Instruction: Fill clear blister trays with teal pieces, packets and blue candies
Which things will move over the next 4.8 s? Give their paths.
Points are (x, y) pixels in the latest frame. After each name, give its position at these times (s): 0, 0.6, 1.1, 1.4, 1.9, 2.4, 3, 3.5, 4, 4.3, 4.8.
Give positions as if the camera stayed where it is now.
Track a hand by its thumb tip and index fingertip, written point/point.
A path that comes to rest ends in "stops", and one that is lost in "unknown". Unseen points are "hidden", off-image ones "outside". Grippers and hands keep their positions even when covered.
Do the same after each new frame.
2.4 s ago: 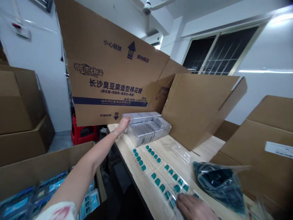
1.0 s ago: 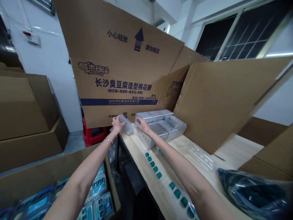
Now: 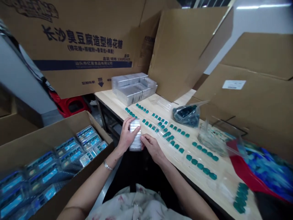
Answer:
clear blister tray: hidden hidden (146, 135) (165, 107) hidden hidden hidden hidden hidden hidden hidden
clear blister tray: hidden hidden hidden hidden hidden (147, 134) (168, 106) hidden hidden hidden hidden
clear blister tray: hidden hidden hidden hidden hidden hidden hidden hidden (153, 121) (163, 106) hidden
left hand: (138, 127)/(135, 118) (147, 135)/(140, 118) (138, 128)/(132, 116) (141, 126)/(133, 115) (141, 123)/(137, 116) (141, 125)/(134, 116) (140, 122)/(136, 115) (141, 123)/(136, 115) (138, 122)/(133, 115) (142, 119)/(138, 114) (143, 121)/(138, 114)
right hand: (141, 137)/(140, 142) (146, 139)/(144, 143) (153, 133)/(151, 136) (175, 106)/(173, 111) (143, 131)/(143, 133) (151, 129)/(150, 132) (157, 113)/(159, 114) (142, 128)/(143, 133) (162, 116)/(160, 118) (163, 112)/(164, 113) (143, 126)/(144, 131)

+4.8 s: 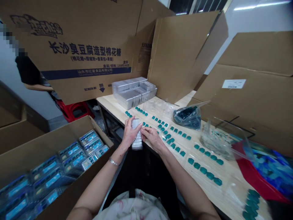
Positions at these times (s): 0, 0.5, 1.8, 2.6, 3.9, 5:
left hand: (141, 124)/(136, 117) (135, 122)/(132, 117) (134, 121)/(132, 117) (137, 123)/(133, 117) (140, 124)/(136, 117) (137, 124)/(132, 116)
right hand: (141, 129)/(142, 134) (167, 110)/(166, 114) unknown

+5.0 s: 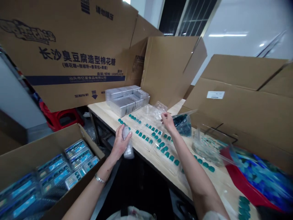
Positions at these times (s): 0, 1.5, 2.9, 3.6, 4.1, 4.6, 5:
stack of clear blister trays: (128, 143) (109, 126) (104, 107) (104, 107) (104, 107) (104, 107) hidden
clear blister tray: hidden hidden (164, 111) (171, 139) (182, 175) (204, 174) (239, 192)
left hand: (131, 132)/(125, 124) (102, 118)/(97, 111) (121, 126)/(121, 124) (165, 139)/(166, 134) (183, 156)/(184, 154) (196, 162)/(195, 156) (233, 177)/(232, 174)
right hand: (156, 116)/(155, 119) (170, 106)/(170, 109) (160, 112)/(159, 111) (176, 167)/(169, 158) (208, 169)/(200, 163) (239, 170)/(233, 163) (212, 151)/(208, 147)

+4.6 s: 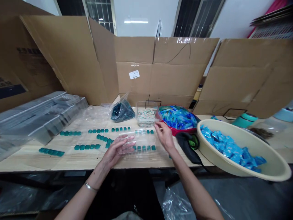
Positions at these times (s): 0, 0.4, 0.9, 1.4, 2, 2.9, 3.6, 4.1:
clear blister tray: (139, 145) (157, 141) (158, 141) (157, 141) (156, 141) (154, 140) stops
left hand: (128, 142)/(129, 137) (151, 134)/(153, 131) (149, 138)/(152, 134) (149, 137)/(152, 133) (149, 136)/(151, 133) stops
right hand: (155, 126)/(153, 123) (148, 121)/(146, 119) (146, 123)/(142, 119) (146, 119)/(145, 118) stops

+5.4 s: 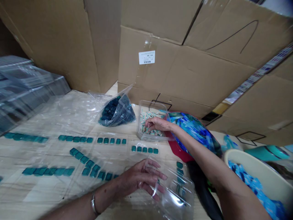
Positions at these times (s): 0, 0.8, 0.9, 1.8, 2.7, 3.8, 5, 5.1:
clear blister tray: (169, 190) (170, 187) (170, 187) (168, 185) (162, 183) (163, 199) (164, 214) (162, 210)
bunch of small striped pieces: hidden hidden hidden (147, 123) (146, 133) (150, 198) (146, 219) (145, 218)
left hand: (157, 180)/(159, 168) (157, 180)/(159, 167) (157, 179)/(159, 167) (156, 176)/(158, 164) (154, 170)/(156, 161) (150, 174)/(160, 174) (146, 187)/(157, 187) (145, 186)/(155, 185)
right hand: (148, 130)/(146, 128) (148, 128)/(146, 128) (148, 127)/(146, 127) (146, 126)/(145, 122) (147, 135)/(145, 133) (155, 202)/(149, 209) outside outside/(143, 219)

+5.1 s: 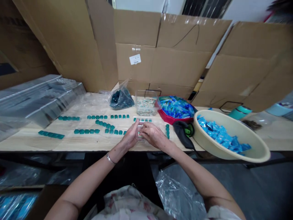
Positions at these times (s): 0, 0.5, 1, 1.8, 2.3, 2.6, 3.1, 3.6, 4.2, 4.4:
clear blister tray: (149, 131) (143, 138) (143, 137) (144, 142) (155, 148) (150, 144) (138, 150) (124, 160) (73, 176) (69, 178)
bunch of small striped pieces: (140, 133) (131, 141) (131, 141) (132, 146) (142, 149) (138, 148) (127, 156) (110, 167) (54, 197) (50, 200)
blue and teal pen-shaped stick: hidden hidden hidden (145, 132) (156, 136) (149, 134) (139, 138) (123, 146) (71, 163) (66, 165)
light blue patterned packet: hidden hidden hidden hidden hidden (202, 116) (143, 152) (128, 161) (81, 175) (76, 177)
left hand: (139, 120)/(145, 123) (134, 127)/(138, 129) (131, 127)/(136, 130) (136, 134)/(138, 132) (145, 137)/(149, 138) (140, 134)/(144, 136) (129, 142)/(133, 140) (111, 152)/(117, 149) (55, 178)/(63, 171) (50, 181)/(59, 173)
right hand: (141, 133)/(139, 135) (161, 103)/(159, 101) (171, 105)/(173, 106) (190, 121)/(188, 120) unknown

